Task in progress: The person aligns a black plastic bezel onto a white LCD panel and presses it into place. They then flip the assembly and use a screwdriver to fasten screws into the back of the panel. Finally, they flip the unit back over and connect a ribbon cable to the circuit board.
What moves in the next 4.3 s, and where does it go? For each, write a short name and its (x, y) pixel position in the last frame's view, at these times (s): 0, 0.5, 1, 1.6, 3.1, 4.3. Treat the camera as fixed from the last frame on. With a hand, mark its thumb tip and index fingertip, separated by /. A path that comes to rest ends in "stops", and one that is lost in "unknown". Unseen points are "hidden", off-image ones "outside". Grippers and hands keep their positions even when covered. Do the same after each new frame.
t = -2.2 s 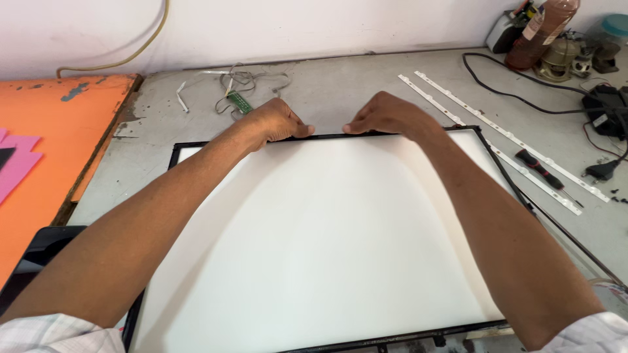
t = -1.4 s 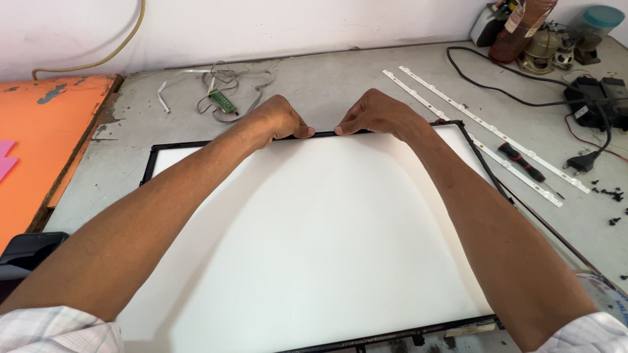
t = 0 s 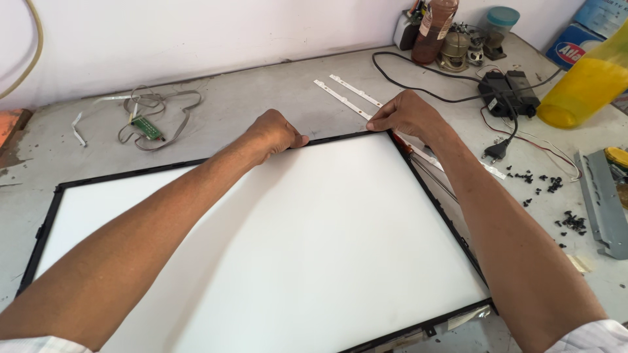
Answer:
white LCD panel with black bezel: (250, 250) (251, 250) (256, 247) (265, 266) (284, 277) outside
left hand: (309, 141)/(302, 143) (311, 143)/(304, 145) (353, 147)/(356, 129) (445, 225)/(439, 202) outside outside
right hand: (369, 130)/(373, 125) (382, 132)/(386, 129) (432, 173)/(436, 171) (450, 219)/(454, 212) (471, 299)/(467, 259) outside

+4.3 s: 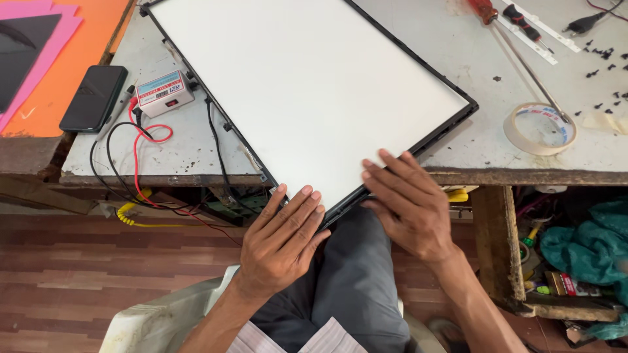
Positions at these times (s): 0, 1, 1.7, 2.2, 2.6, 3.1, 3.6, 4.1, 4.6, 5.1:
white LCD panel with black bezel: (306, 83) (304, 92) (301, 93) (301, 94) (300, 97) (308, 97) (287, 96) (290, 99) stops
left hand: (327, 232)/(324, 210) (306, 235)/(304, 222) (300, 233)/(295, 221) (300, 232)/(297, 220) (300, 232)/(299, 217) (297, 229)/(299, 215) (258, 230)/(255, 214) (311, 209)/(319, 184) (313, 211)/(319, 186) (351, 197)/(363, 169)
right hand: (365, 201)/(361, 176) (329, 215)/(322, 203) (321, 217)/(310, 209) (320, 215)/(309, 207) (322, 215)/(310, 205) (317, 220)/(307, 208) (356, 181)/(351, 170) (346, 188)/(329, 179) (341, 189)/(329, 181) (408, 164)/(394, 158)

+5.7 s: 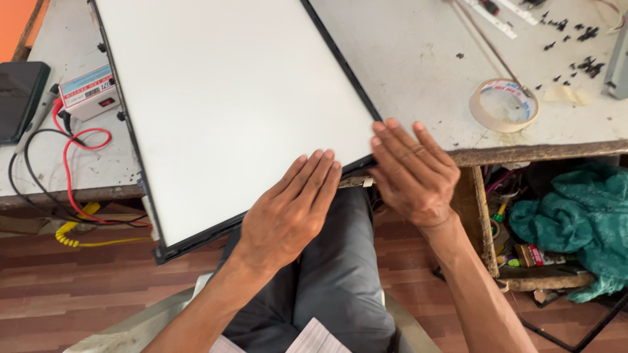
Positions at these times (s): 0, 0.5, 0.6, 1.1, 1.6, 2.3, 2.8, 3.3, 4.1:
white LCD panel with black bezel: (231, 98) (235, 89) (232, 87) (241, 83) (236, 79) (262, 78) (264, 76) (255, 80) (256, 86)
left hand: (321, 189)/(333, 165) (335, 183)/(349, 162) (335, 180)/(349, 159) (329, 215)/(342, 190) (322, 228)/(335, 209) (278, 266)/(288, 234) (325, 264)/(330, 237) (323, 268)/(322, 233) (312, 244)/(317, 225)
right hand: (377, 158)/(375, 141) (393, 160)/(372, 147) (391, 161)/(372, 148) (389, 193)/(376, 183) (364, 160)/(362, 167) (339, 182)/(337, 183) (351, 145)/(350, 156) (359, 93)/(354, 108) (375, 47)/(372, 57)

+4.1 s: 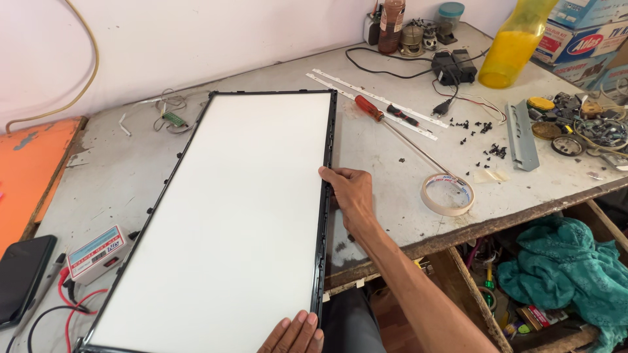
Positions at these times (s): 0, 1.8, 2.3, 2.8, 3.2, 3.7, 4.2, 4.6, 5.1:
white LCD panel with black bezel: (240, 216) (251, 207) (270, 202) (259, 216) (267, 208) (278, 207) (288, 196) (297, 189) (291, 176)
left hand: (315, 350)/(315, 327) (307, 299)/(310, 279) (303, 307)/(307, 284) (138, 284)/(127, 260) (177, 313)/(173, 295) (129, 230)/(129, 230) (145, 150)/(143, 140) (113, 211)/(118, 215) (105, 235)/(114, 238)
right hand: (323, 172)/(323, 177) (340, 108)/(342, 116) (346, 162)/(353, 158) (334, 244)/(343, 235) (375, 256)/(379, 242) (414, 253)/(444, 239) (424, 257)/(437, 244) (450, 235)/(453, 222) (458, 213)/(456, 210)

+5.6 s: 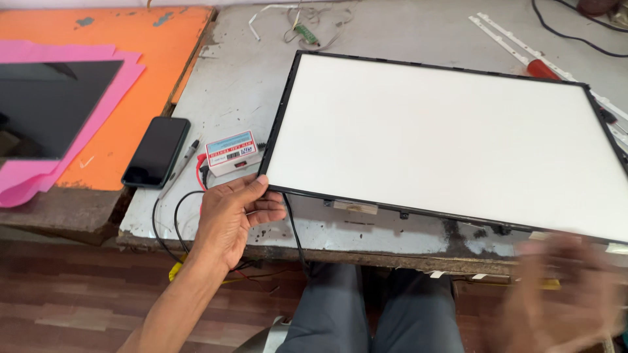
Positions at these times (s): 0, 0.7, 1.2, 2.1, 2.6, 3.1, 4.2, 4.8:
white LCD panel with black bezel: (446, 142) (442, 138) (443, 135) (451, 148) (456, 152) (440, 142) (424, 135) (431, 135)
left hand: (261, 178)/(272, 184) (268, 172)/(265, 204) (265, 161)/(267, 192) (295, 117)/(295, 134) (311, 63)/(312, 72) (335, 157)/(334, 128) (331, 197)/(360, 181) (371, 205)/(385, 195)

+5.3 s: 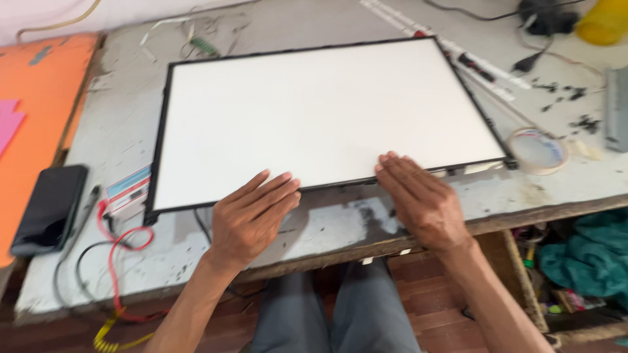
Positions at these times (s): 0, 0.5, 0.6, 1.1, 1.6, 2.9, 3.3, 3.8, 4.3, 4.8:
white LCD panel with black bezel: (319, 120) (303, 124) (301, 124) (286, 119) (291, 121) (295, 115) (326, 103) (314, 106) stops
small black screw: hidden hidden hidden hidden hidden hidden hidden (439, 175) (406, 181) (390, 180)
left hand: (291, 201)/(296, 197) (276, 186)/(288, 182) (271, 185)/(284, 181) (258, 201)/(266, 185) (258, 218)/(260, 186) (262, 181)/(266, 173) (272, 182)/(261, 177) (282, 184)/(278, 185) (367, 181)/(378, 185) (368, 171)/(385, 184)
right hand: (396, 179)/(375, 167) (450, 180)/(435, 145) (449, 181)/(432, 146) (468, 177)/(489, 130) (591, 127)/(592, 118) (591, 123)/(578, 116) (522, 146)/(519, 149) (458, 176)/(457, 168) (412, 183)/(412, 173) (397, 182)/(394, 173)

